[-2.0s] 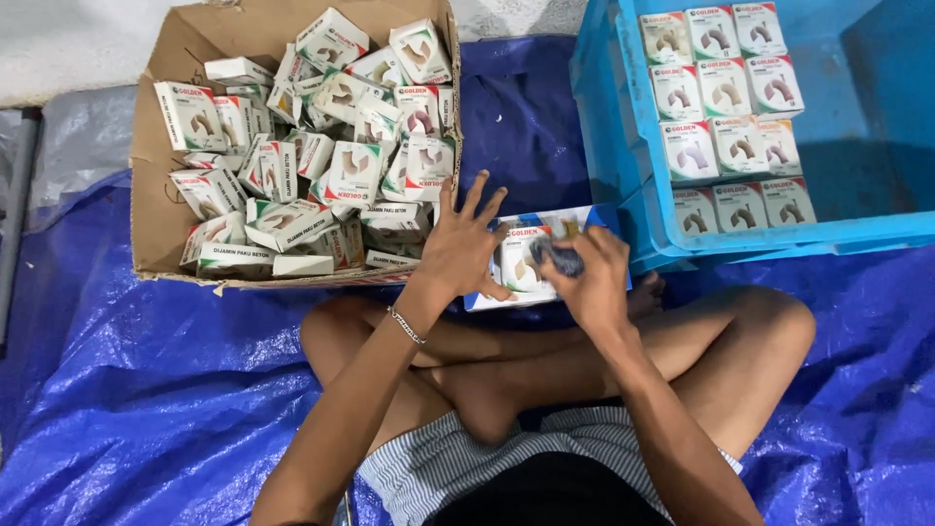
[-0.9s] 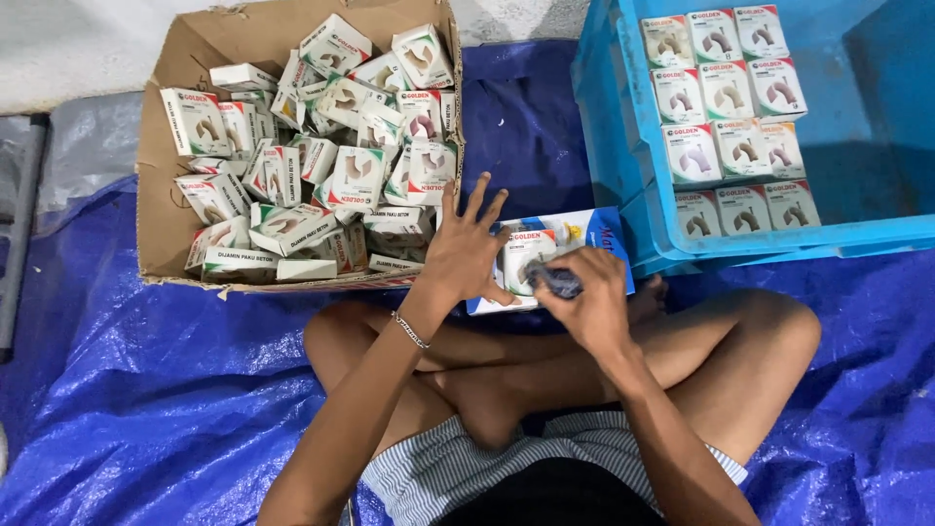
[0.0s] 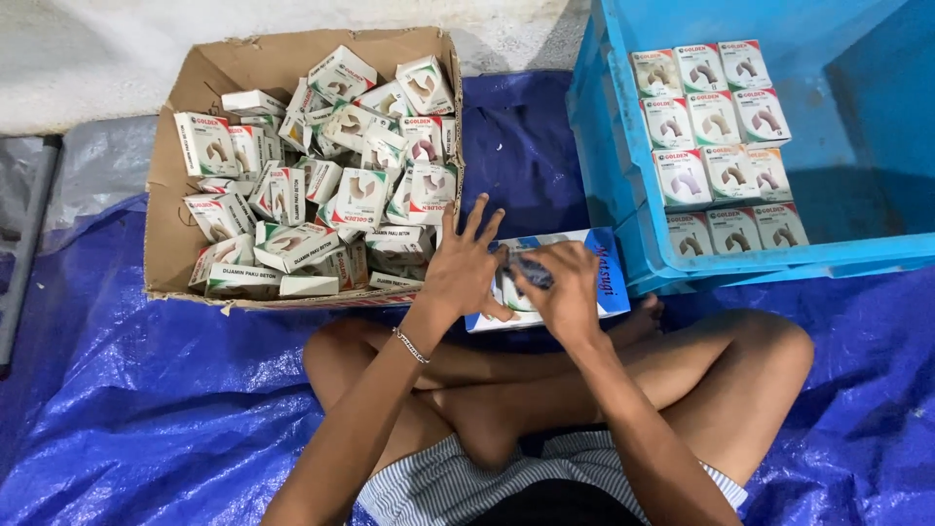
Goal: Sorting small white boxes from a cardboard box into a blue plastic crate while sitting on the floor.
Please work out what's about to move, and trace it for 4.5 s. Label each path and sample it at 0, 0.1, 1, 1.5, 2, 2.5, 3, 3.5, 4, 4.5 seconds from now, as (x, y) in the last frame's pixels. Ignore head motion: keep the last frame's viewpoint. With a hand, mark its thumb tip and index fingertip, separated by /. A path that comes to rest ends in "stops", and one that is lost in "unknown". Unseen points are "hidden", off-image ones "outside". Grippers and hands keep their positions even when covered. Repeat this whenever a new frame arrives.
dark blue-grey cloth: (530, 272) (525, 295) (574, 310) (571, 297) (562, 255) (567, 272) (576, 316) (576, 255) (571, 265) (569, 260)
left hand: (510, 316)/(503, 252) (509, 317)/(504, 254) (512, 318)/(514, 250) (513, 319)/(512, 251) (513, 317)/(512, 250) (511, 318)/(513, 253) (516, 320)/(508, 251) (531, 306)/(503, 243) (540, 297)/(515, 248) (537, 299)/(515, 249)
right hand: (514, 271)/(521, 260) (505, 302)/(517, 284) (552, 299)/(566, 292) (545, 283)/(560, 284) (539, 247)/(553, 243) (545, 260)/(556, 260) (548, 310)/(566, 301) (559, 255)/(580, 232) (553, 256)/(559, 249) (550, 255)/(554, 241)

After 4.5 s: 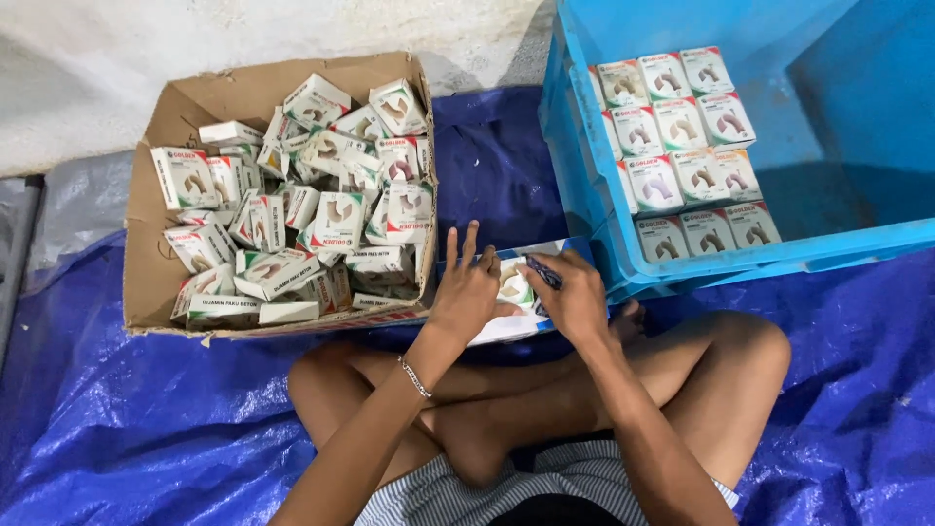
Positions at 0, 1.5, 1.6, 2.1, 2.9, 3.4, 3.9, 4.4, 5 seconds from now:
dark blue-grey cloth: (545, 272) (558, 292) (556, 282) (545, 270) (545, 280) (548, 289) (558, 315) (549, 284) (543, 276)
left hand: (518, 312)/(494, 263) (531, 297)/(486, 290) (523, 288)/(486, 296) (509, 329)/(487, 266) stops
right hand: (527, 268)/(530, 254) (543, 293)/(551, 275) (541, 278)/(549, 261) (529, 261)/(535, 251) (530, 268)/(528, 258) (528, 283)/(528, 269) (533, 310)/(531, 298) (526, 272)/(531, 261) (520, 264)/(523, 256)

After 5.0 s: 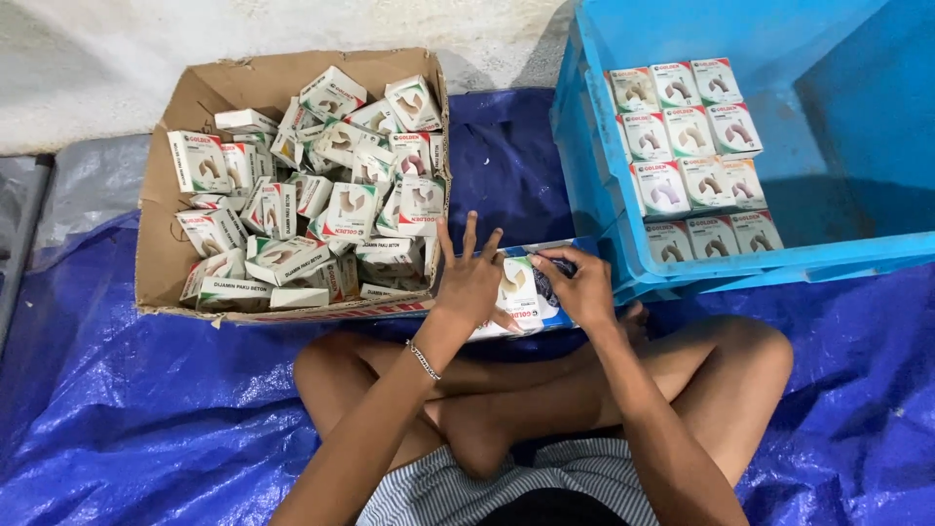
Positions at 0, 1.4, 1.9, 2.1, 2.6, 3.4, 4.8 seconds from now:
dark blue-grey cloth: (552, 272) (552, 269) (565, 302) (552, 273) (568, 314) (561, 286) (556, 309)
right hand: (530, 260)/(533, 252) (537, 258)/(540, 244) (540, 296)/(540, 280) (533, 259)/(538, 247) (548, 309)/(546, 297) (541, 275)/(549, 265) (534, 305)/(536, 291)

